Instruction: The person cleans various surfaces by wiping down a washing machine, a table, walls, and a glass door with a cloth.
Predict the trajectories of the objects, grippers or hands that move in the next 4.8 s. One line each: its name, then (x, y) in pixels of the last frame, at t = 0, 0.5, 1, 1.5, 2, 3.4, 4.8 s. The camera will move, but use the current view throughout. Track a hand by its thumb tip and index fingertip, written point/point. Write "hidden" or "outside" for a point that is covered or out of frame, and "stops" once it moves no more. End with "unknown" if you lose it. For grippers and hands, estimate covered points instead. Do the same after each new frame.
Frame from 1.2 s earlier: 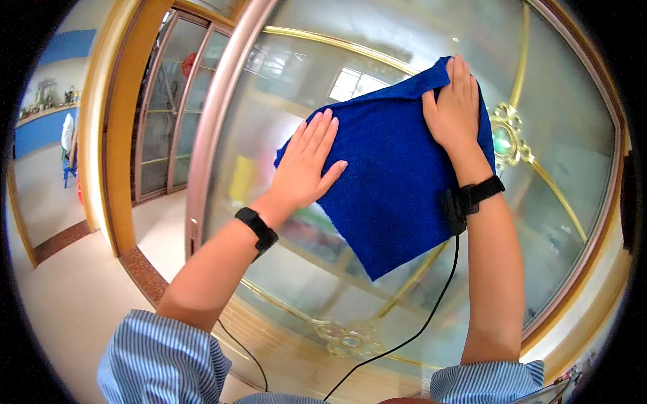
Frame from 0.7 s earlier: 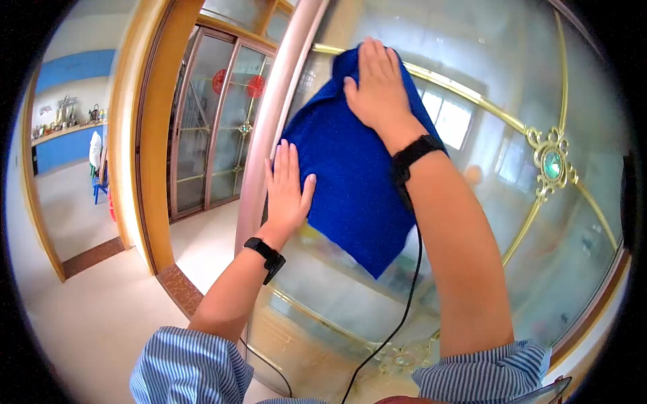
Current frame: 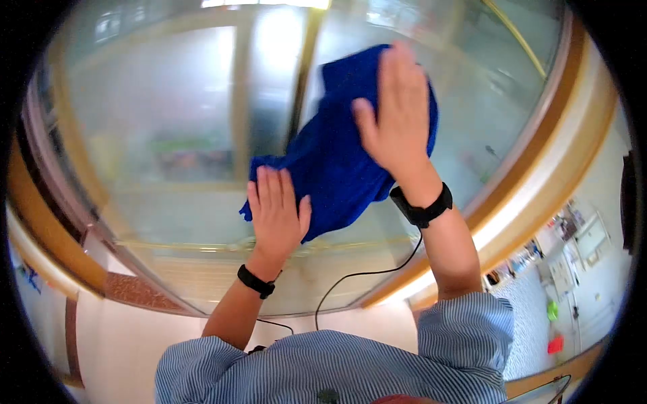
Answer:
blue cleaning cloth: (339, 151) (456, 206) (372, 246) (177, 210) (198, 268) (285, 246) (195, 274)
left hand: (304, 199)/(283, 174) (434, 217)/(447, 195) (339, 257)/(335, 242) (116, 206)/(95, 194) (176, 254)/(144, 248) (242, 238)/(217, 221) (179, 264)/(161, 258)
right hand: (360, 105)/(386, 53) (484, 177)/(505, 169) (390, 221)/(426, 210) (123, 178)/(113, 138) (187, 266)/(167, 251) (294, 224)/(316, 192) (201, 276)/(188, 261)

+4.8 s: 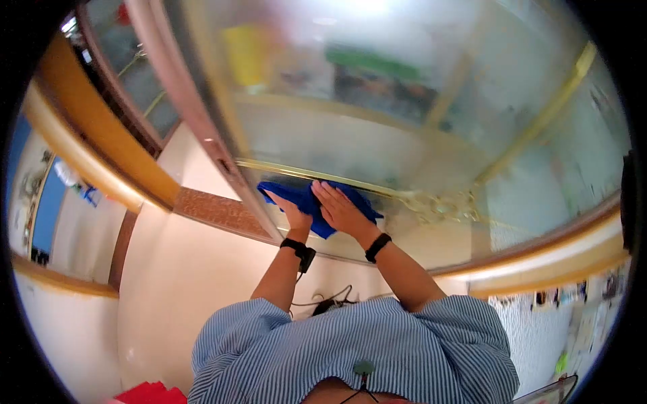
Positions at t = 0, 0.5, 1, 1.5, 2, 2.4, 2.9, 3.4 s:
blue cleaning cloth: (316, 205) (503, 213) (501, 243) (499, 236) (366, 200) (281, 195) (413, 226) (520, 238)
left hand: (298, 191)/(272, 181) (487, 221)/(490, 202) (486, 249)/(504, 245) (471, 247)/(484, 240) (339, 202)/(312, 183) (257, 186)/(256, 177) (395, 227)/(396, 215) (504, 237)/(520, 227)
right hand: (325, 208)/(315, 189) (521, 203)/(550, 204) (514, 239)/(524, 242) (508, 235)/(518, 232) (370, 200)/(378, 169) (288, 200)/(269, 183) (427, 235)/(428, 220) (538, 228)/(553, 231)

